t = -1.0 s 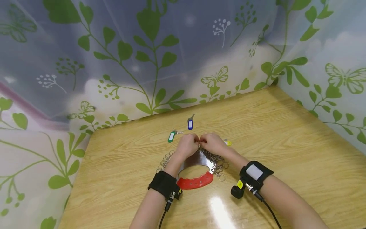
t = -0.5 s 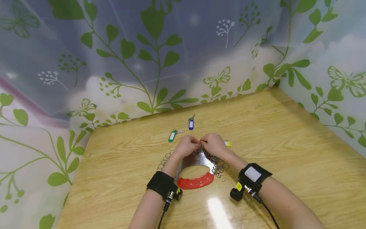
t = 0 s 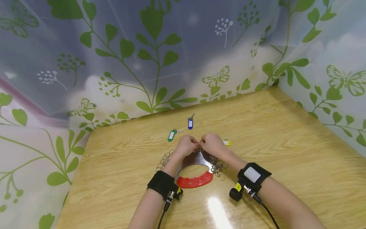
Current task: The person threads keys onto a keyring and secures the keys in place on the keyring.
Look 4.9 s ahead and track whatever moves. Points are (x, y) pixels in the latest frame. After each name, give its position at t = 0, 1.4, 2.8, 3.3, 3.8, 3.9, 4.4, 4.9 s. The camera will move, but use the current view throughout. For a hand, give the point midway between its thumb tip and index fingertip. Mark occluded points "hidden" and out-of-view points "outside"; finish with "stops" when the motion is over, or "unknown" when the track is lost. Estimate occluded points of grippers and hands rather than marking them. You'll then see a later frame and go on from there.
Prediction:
key with red tag: hidden (199, 142) (209, 146) (207, 146) (206, 148) (206, 149) (205, 148) (205, 146)

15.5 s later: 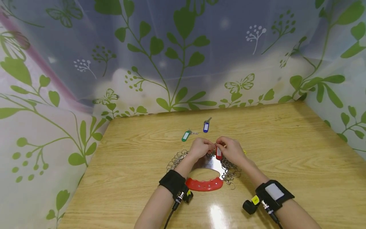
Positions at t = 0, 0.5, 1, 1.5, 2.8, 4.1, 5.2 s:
key with red tag: (218, 151) (219, 152) (220, 152) (220, 152) (221, 152) (226, 142) (222, 142)
left hand: (213, 146) (214, 146) (215, 146) (215, 145) (215, 146) (212, 147) (203, 143)
right hand: (215, 143) (215, 144) (216, 142) (216, 143) (216, 143) (224, 136) (218, 130)

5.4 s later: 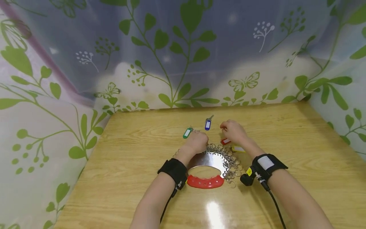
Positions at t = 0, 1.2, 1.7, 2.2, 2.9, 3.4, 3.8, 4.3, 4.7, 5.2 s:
key with blue tag: (208, 123) (207, 124) (206, 126) (207, 128) (211, 126) (219, 122) (225, 133) (219, 141) (218, 144) (217, 147)
right hand: (219, 128) (206, 121) (206, 123) (208, 124) (210, 119) (217, 117) (222, 126) (215, 131) (210, 137) (208, 141)

